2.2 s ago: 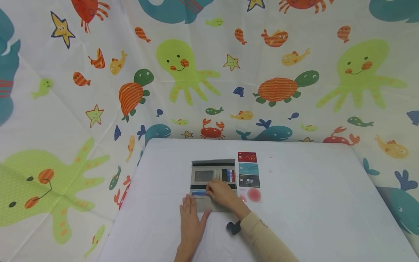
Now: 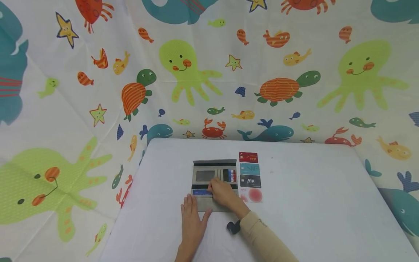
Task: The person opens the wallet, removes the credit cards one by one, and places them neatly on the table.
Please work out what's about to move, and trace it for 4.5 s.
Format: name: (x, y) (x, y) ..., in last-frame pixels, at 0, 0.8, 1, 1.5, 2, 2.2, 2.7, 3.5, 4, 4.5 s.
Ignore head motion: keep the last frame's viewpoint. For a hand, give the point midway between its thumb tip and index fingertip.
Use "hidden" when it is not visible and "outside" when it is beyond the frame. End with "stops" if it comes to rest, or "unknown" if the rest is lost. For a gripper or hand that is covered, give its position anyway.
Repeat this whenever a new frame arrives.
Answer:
dark blue VIP card: (203, 192) (203, 192) (203, 191) (203, 191) (203, 190) (203, 189) (204, 188) (206, 188) (212, 186) (223, 187)
right hand: (205, 191) (205, 188) (204, 190) (204, 190) (204, 188) (205, 187) (205, 186) (208, 186) (214, 185) (223, 186)

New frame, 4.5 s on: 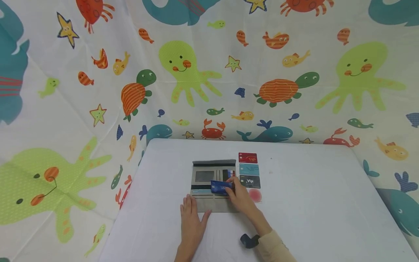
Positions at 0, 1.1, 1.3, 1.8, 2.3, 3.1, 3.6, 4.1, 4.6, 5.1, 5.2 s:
dark blue VIP card: (222, 188) (241, 198) (244, 200) (251, 207) stops
right hand: (223, 186) (244, 197) (247, 200) (254, 205) (258, 208) (257, 207) (256, 204) (236, 193) (231, 183) (227, 174) (227, 174)

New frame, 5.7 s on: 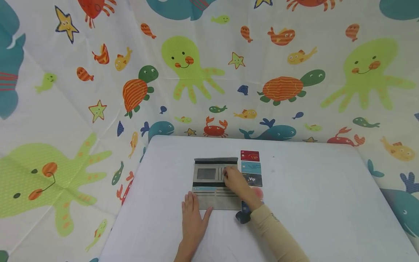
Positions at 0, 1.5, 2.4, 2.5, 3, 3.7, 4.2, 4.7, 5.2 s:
right hand: (221, 176) (207, 191) stops

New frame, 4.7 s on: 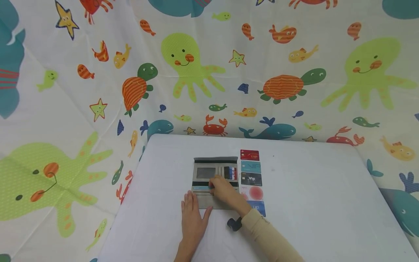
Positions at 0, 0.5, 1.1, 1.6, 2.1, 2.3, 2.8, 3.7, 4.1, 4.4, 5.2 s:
light blue VIP card: (203, 188) (203, 188) (203, 187) (203, 186) (203, 186) (203, 185) (205, 184) (206, 181) (207, 180) (208, 180) (230, 170)
right hand: (206, 191) (206, 189) (206, 188) (206, 184) (206, 186) (206, 185) (206, 184) (208, 182) (209, 184) (212, 181) (234, 173)

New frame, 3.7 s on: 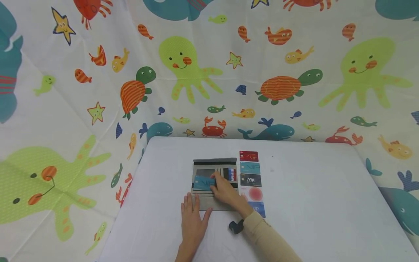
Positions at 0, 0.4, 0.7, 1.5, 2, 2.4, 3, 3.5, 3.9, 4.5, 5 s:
light blue VIP card: (205, 183) (206, 182) (207, 182) (229, 171) (244, 166) (258, 161) (269, 157) stops
right hand: (207, 183) (208, 186) (211, 183) (233, 175) (249, 168) (264, 164) (274, 160) stops

